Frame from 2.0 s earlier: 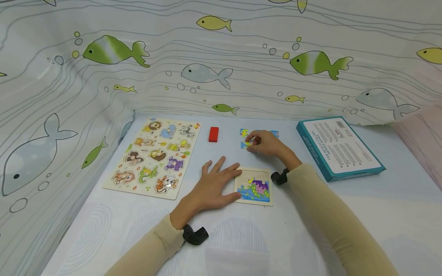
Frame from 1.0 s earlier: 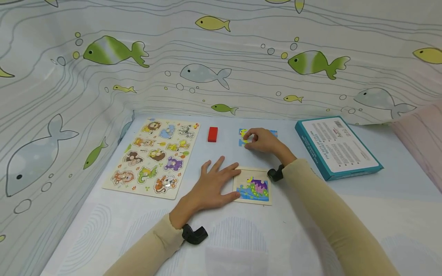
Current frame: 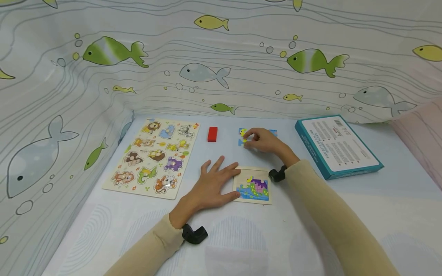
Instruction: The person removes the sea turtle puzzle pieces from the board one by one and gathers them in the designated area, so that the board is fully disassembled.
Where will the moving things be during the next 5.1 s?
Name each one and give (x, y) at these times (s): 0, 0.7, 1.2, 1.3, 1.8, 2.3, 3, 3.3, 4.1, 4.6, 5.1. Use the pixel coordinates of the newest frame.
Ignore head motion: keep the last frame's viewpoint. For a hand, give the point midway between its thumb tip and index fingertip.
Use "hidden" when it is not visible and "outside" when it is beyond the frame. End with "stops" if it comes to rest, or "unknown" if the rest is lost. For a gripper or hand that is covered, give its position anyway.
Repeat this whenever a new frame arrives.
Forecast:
green, yellow and purple puzzle piece: (251, 183) (251, 183) (251, 183) (251, 183) (252, 182) (252, 182) (252, 181) (252, 181) (254, 174) (259, 166) (260, 165)
right hand: (240, 142) (249, 169) (252, 182) (251, 182) (250, 182) (248, 182) (248, 182) (247, 182) (248, 174) (254, 163) (255, 161)

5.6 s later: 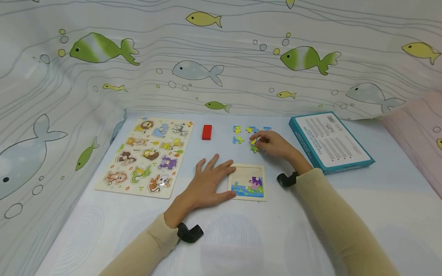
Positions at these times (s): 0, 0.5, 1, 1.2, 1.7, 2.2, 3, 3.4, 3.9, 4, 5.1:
right hand: (249, 142) (251, 145) (251, 142) (251, 142) (253, 142) (257, 157) (253, 177) (252, 182) stops

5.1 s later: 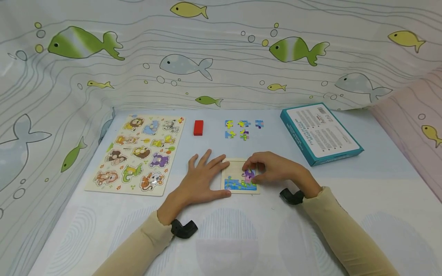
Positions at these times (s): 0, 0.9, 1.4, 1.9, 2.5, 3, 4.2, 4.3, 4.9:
purple and pink puzzle piece: (249, 175) (258, 155) (261, 144) (261, 136) stops
right hand: (244, 177) (254, 158) (258, 145) (257, 137) (256, 136) (258, 136) (252, 142) (251, 144) (235, 165)

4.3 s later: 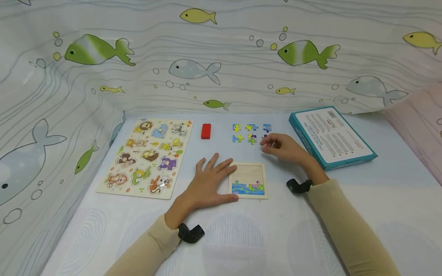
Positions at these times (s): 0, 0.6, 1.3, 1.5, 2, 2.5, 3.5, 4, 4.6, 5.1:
blue corner puzzle piece: (237, 188) (237, 188) (237, 188) (237, 188) (238, 187) (237, 186) (238, 186) (237, 186) (239, 185) (240, 179)
right hand: (258, 148) (242, 169) (235, 185) (236, 185) (236, 186) (237, 186) (237, 185) (236, 185) (235, 183) (237, 176)

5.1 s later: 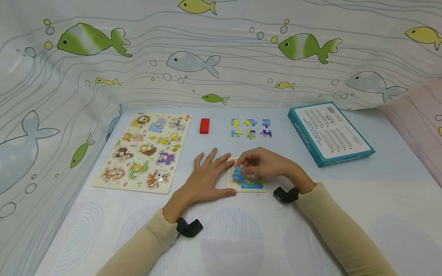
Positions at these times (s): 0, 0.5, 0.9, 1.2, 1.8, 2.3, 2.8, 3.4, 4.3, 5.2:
blue corner puzzle piece: (238, 174) (244, 155) (238, 148) (236, 147) stops
right hand: (236, 171) (244, 155) (238, 147) (234, 146) (236, 150) (234, 149) (235, 147) (237, 151) (245, 182) (242, 185)

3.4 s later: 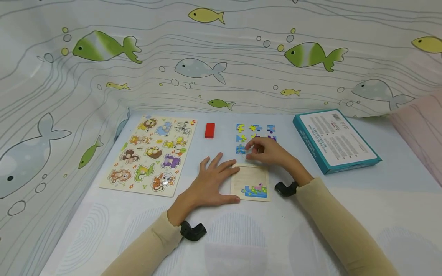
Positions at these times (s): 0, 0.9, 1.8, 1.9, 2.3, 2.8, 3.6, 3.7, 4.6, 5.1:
blue and green puzzle piece: (249, 191) (249, 191) (250, 191) (250, 190) (250, 190) (248, 191) (248, 193) (247, 193) (248, 185) (258, 158)
right hand: (242, 155) (249, 186) (247, 189) (247, 189) (248, 188) (245, 192) (244, 196) (244, 196) (245, 187) (256, 161)

